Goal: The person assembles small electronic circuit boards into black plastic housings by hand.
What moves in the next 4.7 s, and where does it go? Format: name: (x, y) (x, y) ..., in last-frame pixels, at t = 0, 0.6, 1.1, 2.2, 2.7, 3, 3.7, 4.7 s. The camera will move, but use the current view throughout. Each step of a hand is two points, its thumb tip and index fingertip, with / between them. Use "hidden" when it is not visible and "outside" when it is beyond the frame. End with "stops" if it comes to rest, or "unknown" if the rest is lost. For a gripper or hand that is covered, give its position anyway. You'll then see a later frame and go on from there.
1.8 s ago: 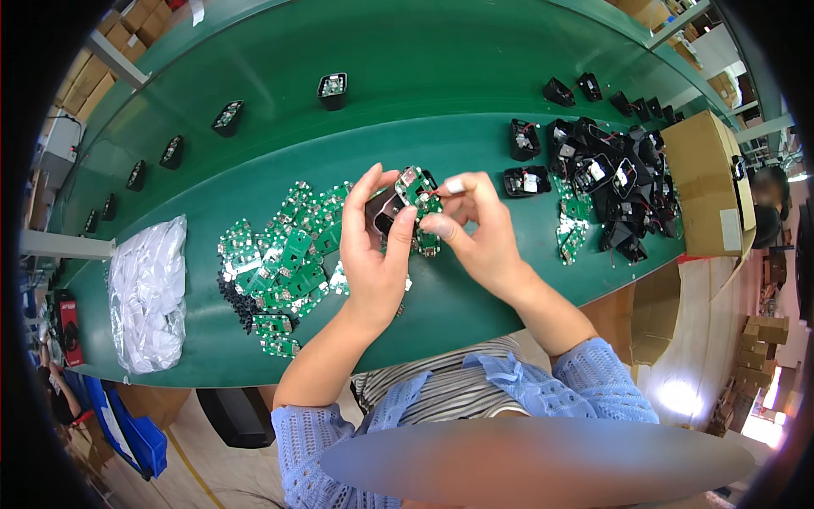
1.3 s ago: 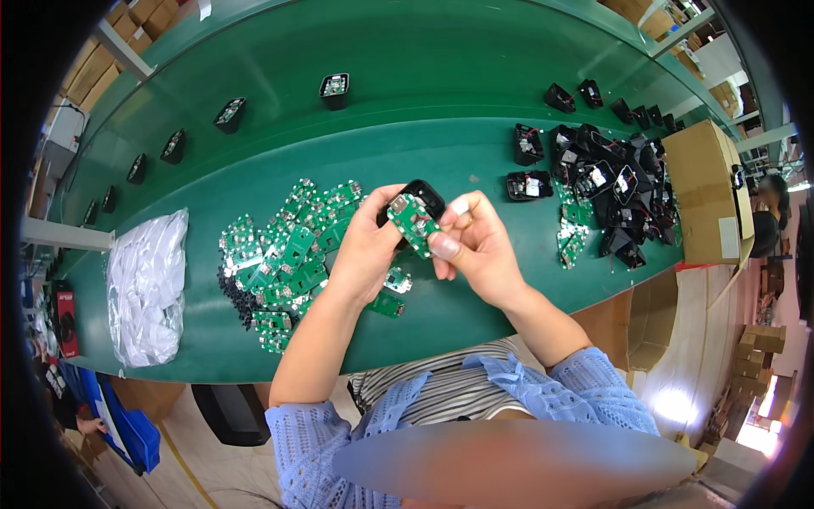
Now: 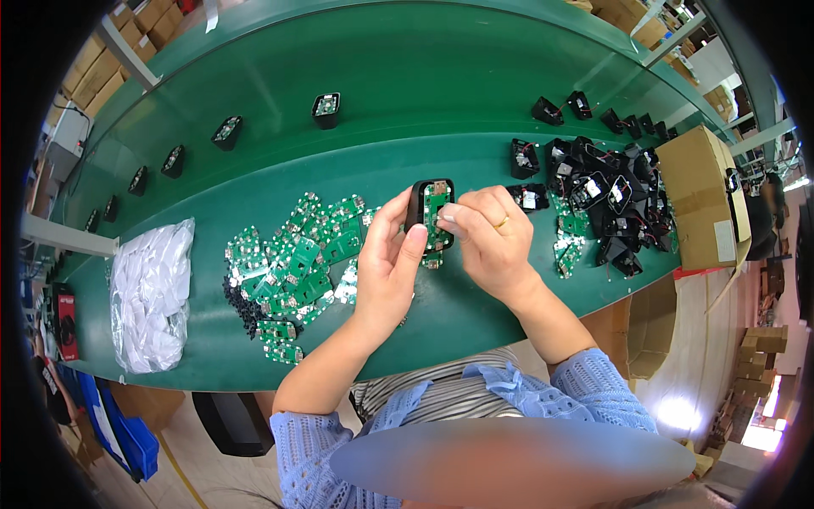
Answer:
black plastic housing: (431, 214) (423, 180) (395, 108) (381, 107) stops
green circuit board: (436, 213) (421, 177) (395, 105) (381, 99) stops
black plastic housing: (547, 111) (547, 111) hidden (378, 192) (394, 209) (402, 206) (416, 212) (408, 217)
green circuit board: hidden hidden hidden (430, 249) (443, 221) (422, 229) (421, 209) (414, 205)
left hand: (425, 225)/(419, 191) (418, 183)/(412, 168) (401, 95)/(388, 94) (372, 190)/(371, 179) (394, 196)/(398, 195) (398, 198)/(401, 195) (417, 206)/(416, 202) (418, 216)/(417, 209)
right hand: (446, 220)/(451, 210) (429, 199)/(432, 156) (509, 119)/(516, 77) (446, 246)/(426, 229) (460, 234)/(471, 210) (444, 243)/(458, 217) (440, 219)/(445, 191) (434, 224)/(443, 210)

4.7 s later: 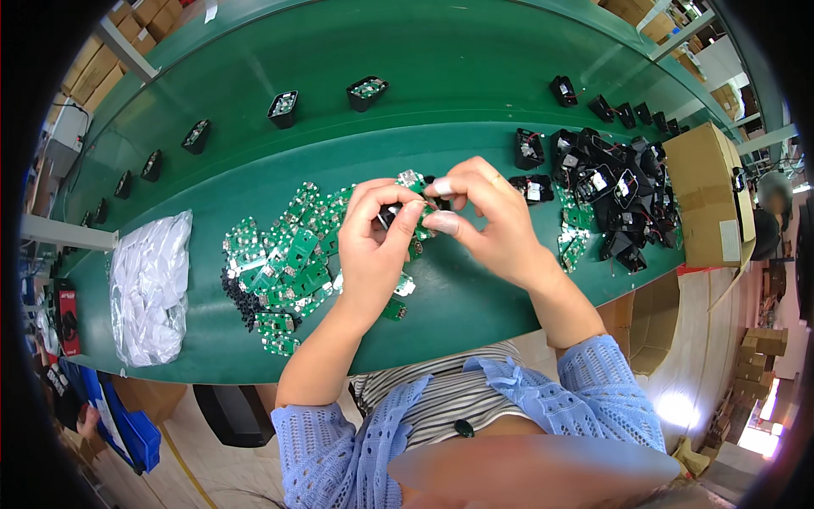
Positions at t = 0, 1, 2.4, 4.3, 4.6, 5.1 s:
black plastic housing: (407, 207) (406, 208) (423, 199) (431, 159) (446, 90) (411, 84)
green circuit board: (413, 195) (419, 199) (426, 190) (426, 157) (444, 90) (412, 77)
black plastic housing: (563, 90) (563, 90) (563, 90) (563, 90) (539, 94) (483, 106)
left hand: (418, 206)/(416, 200) (413, 212)/(400, 176) (420, 215)/(409, 167) (425, 160)/(420, 138) (441, 79)/(437, 81) (476, 85)/(473, 95)
right hand: (434, 215)/(444, 201) (449, 218)/(447, 205) (450, 195)/(456, 163) (434, 182)/(436, 143) (503, 84)/(532, 57) (495, 121)/(495, 74)

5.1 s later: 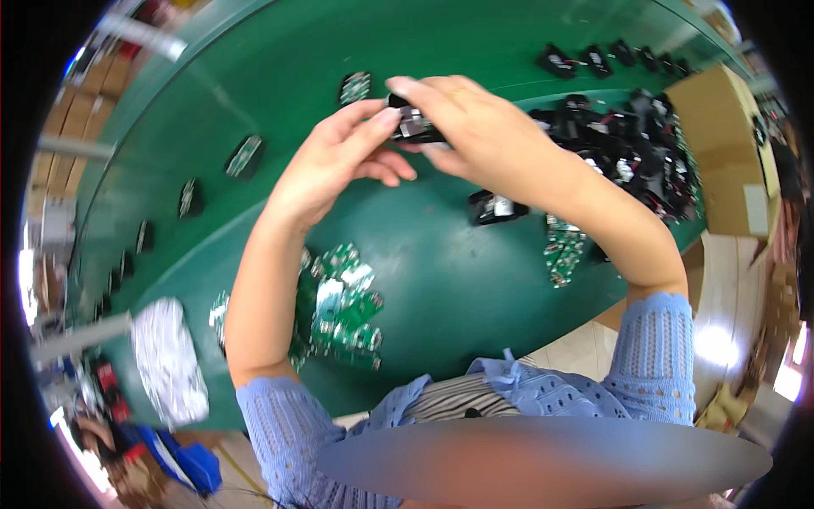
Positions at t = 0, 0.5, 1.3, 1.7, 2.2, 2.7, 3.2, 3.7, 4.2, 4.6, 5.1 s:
black plastic housing: (415, 121) (270, 248) (334, 279) (336, 282) (343, 290) (334, 304) (329, 312) (330, 318) (322, 322) (319, 324) (338, 311)
green circuit board: hidden hidden (349, 297) (346, 281) (354, 266) (357, 289) (343, 290) (357, 309) (340, 295) (337, 297) (348, 287)
left hand: (389, 108)/(400, 111) (263, 248)/(278, 220) (334, 259)/(335, 251) (330, 265)/(334, 254) (332, 271)/(337, 251) (350, 279)/(350, 261) (347, 295)/(344, 290) (347, 299)/(346, 287) (334, 302)/(311, 280) (335, 308)/(313, 284) (347, 301)/(321, 278)
right hand: (432, 139)/(411, 83) (361, 257)/(354, 227) (381, 311)/(370, 274) (367, 304)/(361, 273) (375, 280)/(378, 256) (367, 293)/(368, 281) (380, 295)/(374, 290) (364, 301)/(360, 291) (378, 300)/(362, 298) (373, 303)/(358, 303) (361, 289)/(365, 290)

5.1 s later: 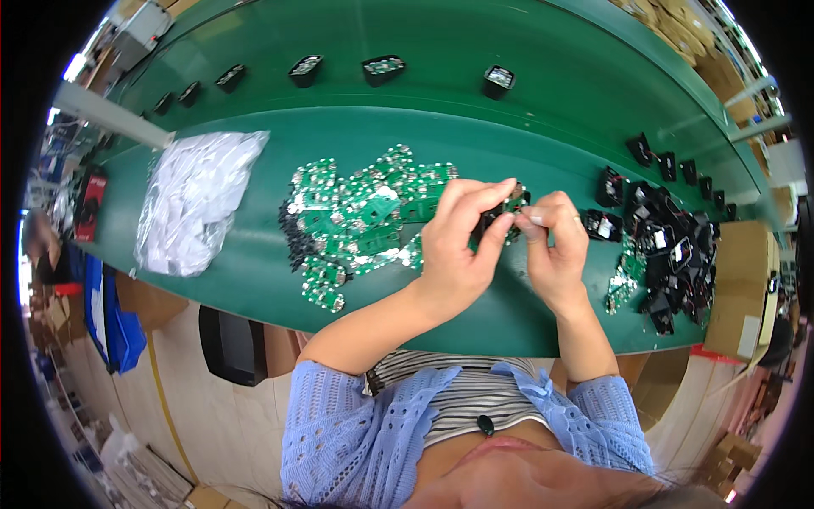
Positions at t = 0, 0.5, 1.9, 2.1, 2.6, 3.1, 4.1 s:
black plastic housing: (501, 216) (498, 211) (502, 202) (509, 203) (578, 130) (564, 117) (530, 88)
green circuit board: (515, 204) (505, 205) (510, 203) (514, 201) (582, 128) (568, 114) (532, 83)
black plastic housing: (640, 150) (640, 150) (640, 150) (640, 150) (640, 150) (603, 129) (465, 175)
left hand: (506, 215)/(510, 181) (502, 212)/(501, 178) (490, 205)/(489, 179) (498, 210)/(490, 177) (565, 125)/(559, 113) (587, 105)/(567, 83) (455, 157)/(455, 152)
right hand: (514, 214)/(526, 215) (534, 197)/(549, 173) (510, 213)/(519, 207) (510, 213)/(518, 201) (566, 148)/(582, 106) (604, 147)/(614, 119) (480, 226)/(498, 205)

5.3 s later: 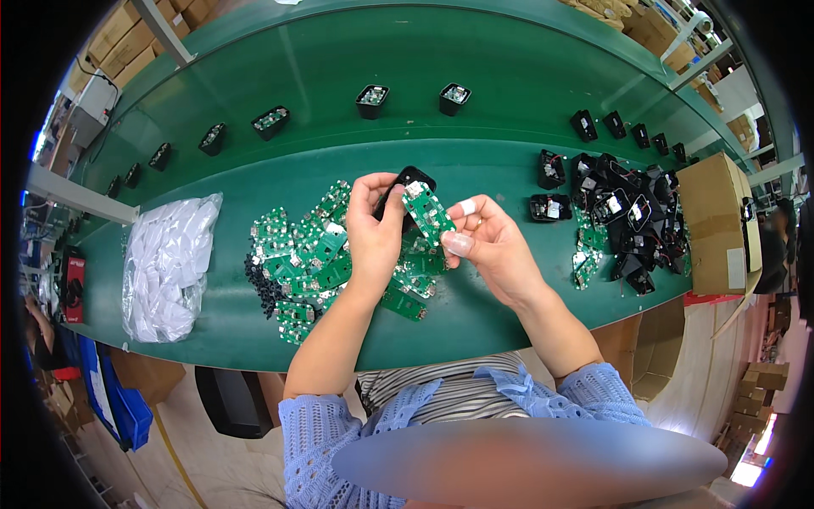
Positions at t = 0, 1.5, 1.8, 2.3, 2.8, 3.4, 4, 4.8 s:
black plastic housing: (404, 195) (428, 195) (434, 193) (421, 201) (416, 206) (415, 203) stops
green circuit board: (429, 213) (429, 199) (431, 203) (434, 207) (430, 213) (425, 212) (427, 208) (420, 195)
left hand: (401, 185)/(396, 178) (402, 187)/(415, 179) (412, 188)/(422, 179) (429, 199)/(423, 184) (422, 197)/(413, 183) (415, 198)/(421, 187) (425, 199)/(422, 193) (418, 202)/(412, 172)
right hand: (450, 234)/(454, 213) (446, 222)/(454, 202) (448, 218)/(455, 198) (450, 202)/(455, 187) (442, 207)/(450, 187) (431, 211)/(436, 199) (442, 209)/(447, 195) (445, 215)/(449, 206)

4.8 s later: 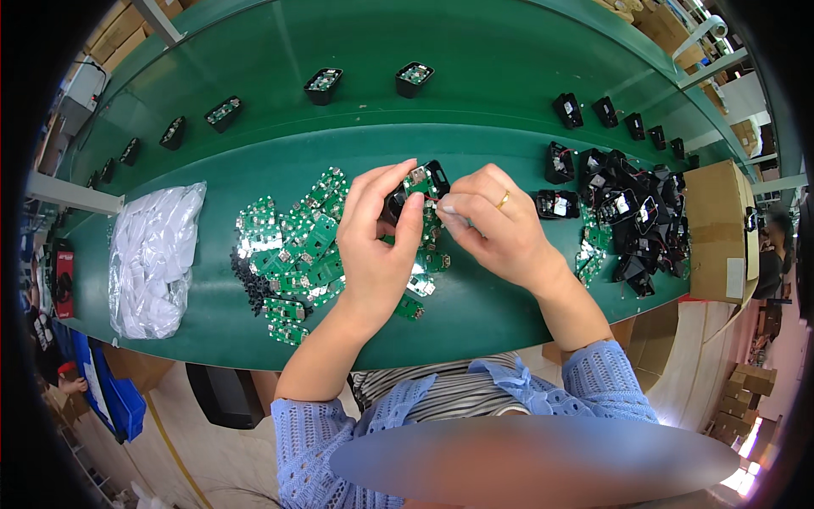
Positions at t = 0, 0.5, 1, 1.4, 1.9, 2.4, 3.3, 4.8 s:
black plastic housing: (415, 193) (414, 193) (418, 193) (421, 194) (423, 204) (403, 201) (433, 200) (471, 77)
green circuit board: (421, 190) (420, 190) (427, 191) (432, 191) (440, 191) (416, 213) (437, 200) (473, 71)
black plastic housing: (567, 111) (567, 111) (567, 111) (567, 111) (567, 111) (567, 111) (567, 111) (453, 129)
left hand: (419, 197)/(413, 163) (421, 198)/(413, 164) (421, 201)/(419, 167) (426, 205)/(426, 175) (426, 205)/(420, 161) (407, 198)/(408, 174) (421, 206)/(416, 172) (411, 127)/(410, 116)
right hand: (448, 211)/(453, 203) (450, 216)/(451, 205) (444, 214)/(459, 206) (440, 210)/(457, 205) (461, 191)/(474, 154) (431, 229)/(436, 207) (450, 205)/(450, 194) (465, 222)/(470, 197)

